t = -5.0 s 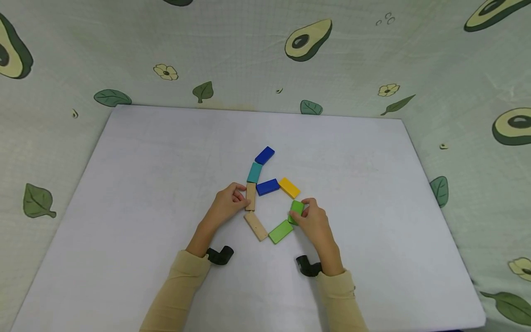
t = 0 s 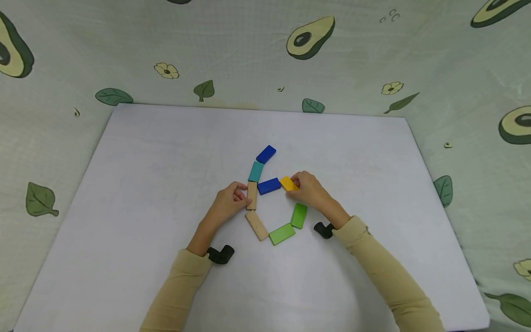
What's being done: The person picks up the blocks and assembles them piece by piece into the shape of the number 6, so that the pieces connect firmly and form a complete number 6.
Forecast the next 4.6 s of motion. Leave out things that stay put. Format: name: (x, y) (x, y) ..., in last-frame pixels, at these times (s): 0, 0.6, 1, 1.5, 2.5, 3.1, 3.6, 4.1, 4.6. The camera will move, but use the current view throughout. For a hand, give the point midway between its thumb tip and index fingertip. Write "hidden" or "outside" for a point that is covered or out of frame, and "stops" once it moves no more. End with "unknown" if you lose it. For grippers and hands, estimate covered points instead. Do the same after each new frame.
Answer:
yellow block: (289, 185) (290, 188) (291, 190) (290, 190) (297, 197) stops
right hand: (291, 188) (293, 191) (294, 192) (295, 191) (271, 183) (270, 187) stops

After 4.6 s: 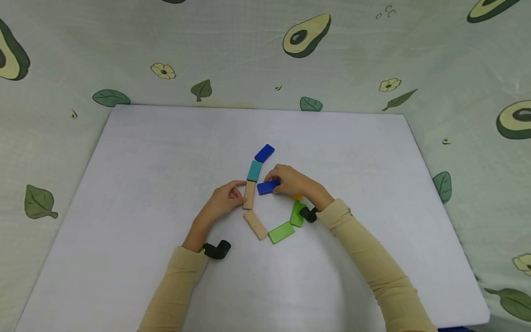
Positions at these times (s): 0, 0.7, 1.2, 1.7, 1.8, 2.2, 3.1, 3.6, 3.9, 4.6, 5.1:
left hand: (246, 192) (246, 192) (245, 193) (245, 198) (245, 199) (245, 205) (246, 204) (243, 177) (251, 170) stops
right hand: (270, 188) (269, 188) (282, 176) (294, 191) (294, 192) (293, 193) (294, 186) (285, 162) (278, 154) (271, 150) (272, 150)

